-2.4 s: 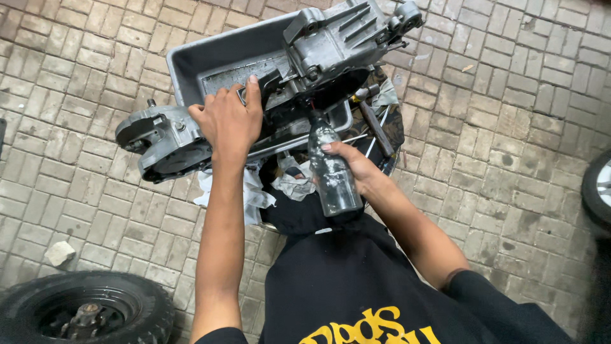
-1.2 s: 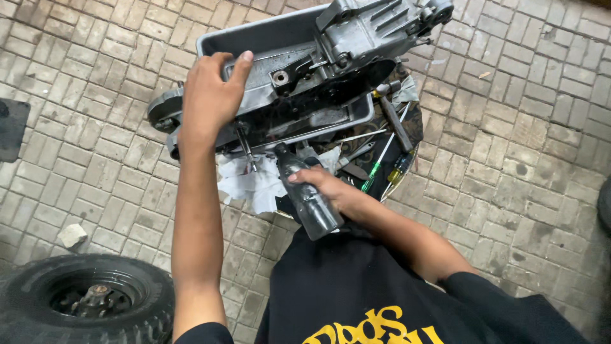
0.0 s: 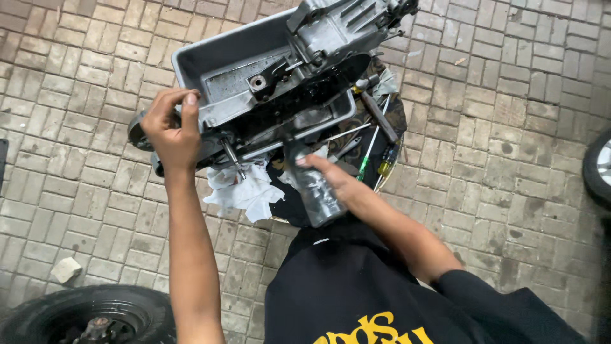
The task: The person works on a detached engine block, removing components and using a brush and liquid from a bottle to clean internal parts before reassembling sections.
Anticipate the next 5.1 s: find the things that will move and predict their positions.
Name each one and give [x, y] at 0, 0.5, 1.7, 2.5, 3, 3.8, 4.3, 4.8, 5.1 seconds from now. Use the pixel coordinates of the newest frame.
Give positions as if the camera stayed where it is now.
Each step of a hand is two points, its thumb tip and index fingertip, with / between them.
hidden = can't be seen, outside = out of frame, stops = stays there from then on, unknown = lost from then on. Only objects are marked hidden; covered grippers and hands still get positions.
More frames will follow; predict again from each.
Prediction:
plastic squirt bottle: [313, 184] [358, 135] [279, 181] stops
small dark-handled cleaning brush: [347, 149] hidden [356, 153] [311, 127] [310, 119] [291, 142] [315, 164] [284, 155] [299, 142]
left hand: [190, 93]/[197, 94] [217, 121]/[214, 116] [296, 186]/[261, 163] [215, 91]/[200, 87] [213, 94]/[200, 96] stops
right hand: [303, 164]/[300, 176] [346, 123]/[348, 124] [377, 154]/[373, 146] [307, 117]/[296, 112] [306, 118]/[296, 115] [289, 142]/[280, 143] [310, 161]/[305, 160] [276, 156]/[269, 155] [292, 141]/[289, 144]

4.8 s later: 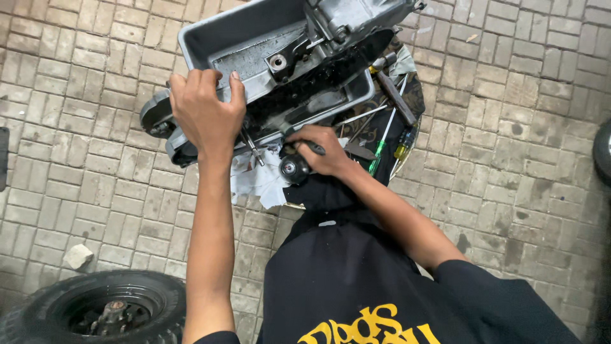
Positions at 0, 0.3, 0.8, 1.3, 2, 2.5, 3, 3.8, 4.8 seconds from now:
small dark-handled cleaning brush: [304, 141] [319, 127] [355, 94] [360, 90] [393, 65] [390, 59] [374, 80] [362, 87] [355, 89]
right hand: [295, 143]/[288, 142] [312, 127]/[308, 130] [348, 95]/[343, 93] [357, 92]/[353, 97] [388, 71]/[388, 55] [383, 60]/[382, 52] [367, 79]/[365, 77] [357, 90]/[351, 89] [349, 96]/[346, 92]

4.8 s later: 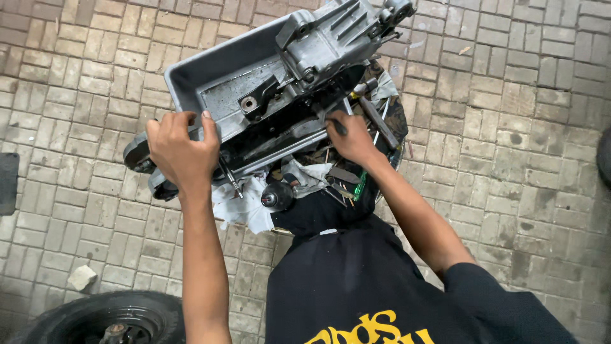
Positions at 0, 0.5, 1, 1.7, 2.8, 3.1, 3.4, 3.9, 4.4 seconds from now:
small dark-handled cleaning brush: [331, 121] [338, 122] [332, 125] [365, 97] [350, 105] [326, 123] [303, 138] [265, 159] [264, 162]
right hand: [325, 128]/[323, 124] [329, 128]/[329, 126] [325, 131]/[324, 127] [357, 97]/[357, 93] [349, 98]/[344, 92] [319, 116]/[312, 118] [296, 134]/[290, 137] [255, 158]/[252, 155] [253, 162]/[252, 159]

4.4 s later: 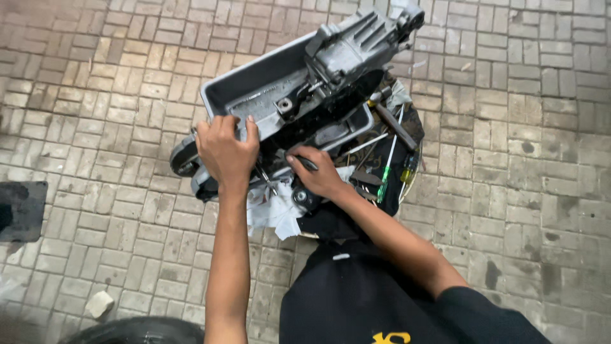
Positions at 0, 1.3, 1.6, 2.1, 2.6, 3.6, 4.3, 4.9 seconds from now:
plastic squirt bottle: [305, 198] [344, 165] [342, 169] [371, 148] [356, 167] [370, 155] [338, 186] [383, 147]
small dark-handled cleaning brush: [298, 159] [323, 152] [315, 156] hidden hidden [389, 138] [348, 157] [400, 129]
right hand: [288, 159]/[287, 156] [341, 147]/[339, 156] [341, 155]/[335, 155] [373, 128]/[365, 135] [356, 145]/[350, 153] [365, 140]/[373, 135] [323, 176]/[326, 160] [382, 131]/[378, 127]

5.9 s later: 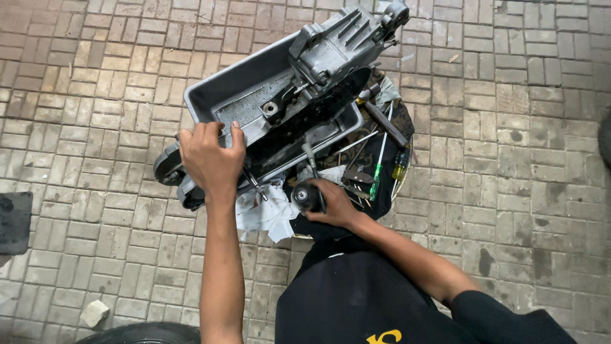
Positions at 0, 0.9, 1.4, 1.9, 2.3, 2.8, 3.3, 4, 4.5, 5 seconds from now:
small dark-handled cleaning brush: [311, 162] [367, 113] [349, 119] [345, 124] [353, 110] [346, 119] [355, 118] [344, 119] [341, 120] [334, 125]
right hand: [304, 211]/[305, 182] [361, 109]/[356, 114] [348, 116]/[341, 121] [337, 123]/[336, 122] [344, 105]/[345, 112] [340, 116]/[339, 123] [349, 113]/[348, 118] [334, 122]/[334, 116] [333, 125]/[332, 118] [329, 132]/[327, 127]

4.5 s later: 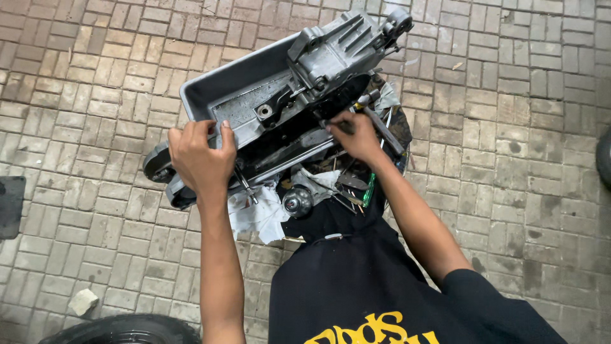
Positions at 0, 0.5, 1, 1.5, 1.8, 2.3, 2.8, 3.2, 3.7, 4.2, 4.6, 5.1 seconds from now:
plastic squirt bottle: [297, 202] [297, 202] [297, 202] [297, 202] [295, 203] [331, 173] [332, 181] [335, 182] [336, 181] [334, 182] [323, 183] [299, 209]
small dark-handled cleaning brush: [336, 125] [329, 130] [348, 118] [320, 166] [297, 168] [305, 167] [304, 179] [306, 178] stops
right hand: [328, 130]/[328, 123] [323, 138]/[321, 132] [342, 113]/[340, 119] [314, 185]/[311, 177] [294, 223]/[292, 188] [338, 146]/[316, 159] [337, 157]/[322, 169] [337, 160]/[324, 174] [335, 157]/[325, 171] [335, 159]/[325, 172] [325, 165]/[321, 169] [303, 224]/[297, 193]

